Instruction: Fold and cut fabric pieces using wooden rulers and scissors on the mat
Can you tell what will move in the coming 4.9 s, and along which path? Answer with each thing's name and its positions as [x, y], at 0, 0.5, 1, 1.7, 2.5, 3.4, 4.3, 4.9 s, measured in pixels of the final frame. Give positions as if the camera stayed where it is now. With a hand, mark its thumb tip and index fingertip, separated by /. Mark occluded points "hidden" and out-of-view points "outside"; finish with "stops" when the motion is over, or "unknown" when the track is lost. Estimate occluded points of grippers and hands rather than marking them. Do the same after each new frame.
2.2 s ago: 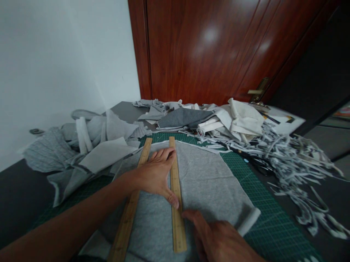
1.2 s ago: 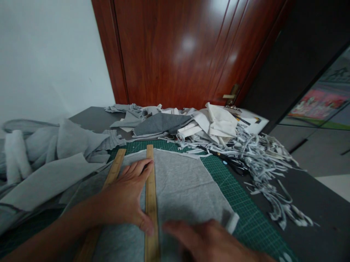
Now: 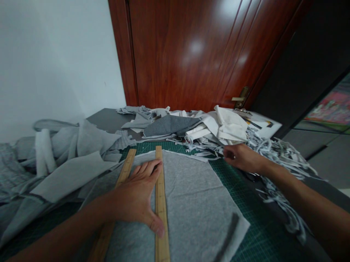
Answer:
light blue tailor's chalk: hidden [163, 150] [162, 147] [162, 151] [162, 147] [162, 154] [163, 158] [164, 159]
right hand: [226, 159]/[226, 161] [160, 149]/[161, 150] [159, 140]/[160, 140] [158, 149]/[159, 147] [157, 147]/[160, 144] [157, 156]/[160, 153] [158, 158]/[160, 155] [159, 161]/[161, 158]

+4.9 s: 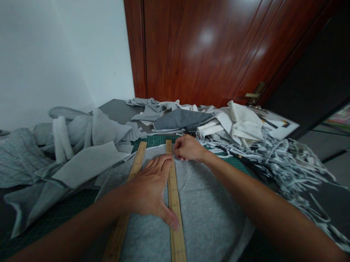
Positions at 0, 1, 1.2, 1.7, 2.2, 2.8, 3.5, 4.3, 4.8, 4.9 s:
light blue tailor's chalk: [175, 153] [173, 147] [174, 150] [177, 172] [175, 160] [185, 173] [180, 163] [173, 157] [176, 175] [177, 181]
left hand: [179, 224]/[178, 162] [180, 224]/[177, 160] [179, 224]/[177, 162] [177, 223]/[176, 168] [175, 222]/[177, 163] [176, 223]/[176, 161] [176, 225]/[176, 163] [177, 223]/[178, 163] [178, 224]/[176, 171] [177, 223]/[176, 170]
right hand: [169, 154]/[171, 152] [168, 146]/[170, 144] [168, 150]/[170, 146] [180, 171]/[177, 172] [170, 158]/[172, 158] [183, 172]/[186, 172] [178, 162]/[179, 161] [169, 156]/[172, 155] [181, 175]/[179, 179] [182, 181]/[179, 184]

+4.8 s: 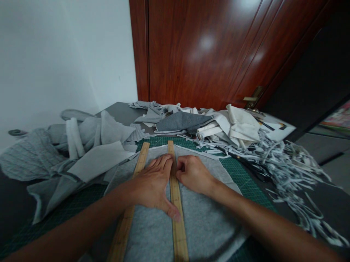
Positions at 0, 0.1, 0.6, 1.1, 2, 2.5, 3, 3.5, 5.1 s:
light blue tailor's chalk: [178, 172] [178, 178] [182, 207] [192, 178] [182, 195] [182, 199] [185, 227] [196, 212] [181, 176]
left hand: [179, 217]/[177, 169] [178, 215]/[177, 168] [177, 216]/[178, 162] [176, 215]/[177, 161] [178, 216]/[178, 161] [178, 218]/[180, 161] [178, 222]/[178, 159] [178, 218]/[177, 161] [177, 223]/[180, 169]
right hand: [182, 173]/[180, 176] [183, 178]/[180, 181] [186, 210]/[185, 217] [189, 176]/[192, 179] [183, 199]/[182, 197] [186, 203]/[183, 207] [191, 237]/[189, 241] [198, 221]/[194, 228] [183, 183]/[183, 187]

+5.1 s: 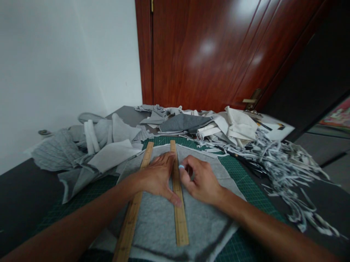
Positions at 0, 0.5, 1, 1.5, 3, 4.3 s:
short wooden ruler: [177, 185] [177, 185] [177, 185] [178, 187] [181, 199] [174, 186]
light blue tailor's chalk: [181, 167] hidden hidden hidden hidden [185, 174]
light gray fabric piece: [185, 195] [185, 195] [185, 195] [185, 195] [190, 191] [184, 186]
left hand: [179, 209]/[182, 164] [180, 203]/[180, 157] [180, 205]/[179, 157] [182, 211]/[181, 160] [186, 232]/[183, 170] [185, 221]/[180, 165]
right hand: [183, 173]/[183, 176] [201, 239]/[195, 254] [192, 260]/[191, 228] outside/[186, 214] outside/[183, 207] [177, 213]/[178, 168]

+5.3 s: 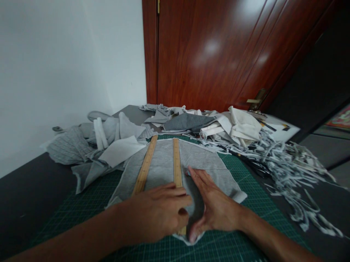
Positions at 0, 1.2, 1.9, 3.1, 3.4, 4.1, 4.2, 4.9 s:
short wooden ruler: [178, 179] [182, 192] stops
light blue tailor's chalk: [188, 171] hidden [192, 173] [197, 174] [195, 177] [194, 179] [194, 179] [188, 194]
left hand: [184, 223]/[177, 225] [183, 237]/[192, 245] [181, 234]/[184, 182] [188, 247]/[187, 182] [184, 247]/[186, 184] [179, 244]/[187, 192] [178, 243]/[186, 192] [181, 249]/[185, 188]
right hand: [189, 245]/[185, 167] [190, 250]/[185, 166] [197, 245]/[191, 169] [198, 188]/[190, 170] [192, 176]/[188, 176] [191, 177]/[188, 179] [190, 177]/[188, 178] [186, 196]/[187, 195]

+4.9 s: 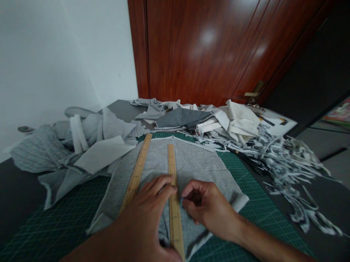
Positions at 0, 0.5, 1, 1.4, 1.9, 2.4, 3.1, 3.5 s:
light blue tailor's chalk: [183, 201] [181, 204] [183, 228] [185, 225] [189, 221] [191, 219] [184, 228] hidden
right hand: [181, 204]/[182, 202] [184, 207]/[181, 208] [188, 230]/[185, 234] [189, 232]/[188, 231] [192, 226]/[193, 222] [192, 223]/[195, 218] [190, 233]/[187, 234] outside

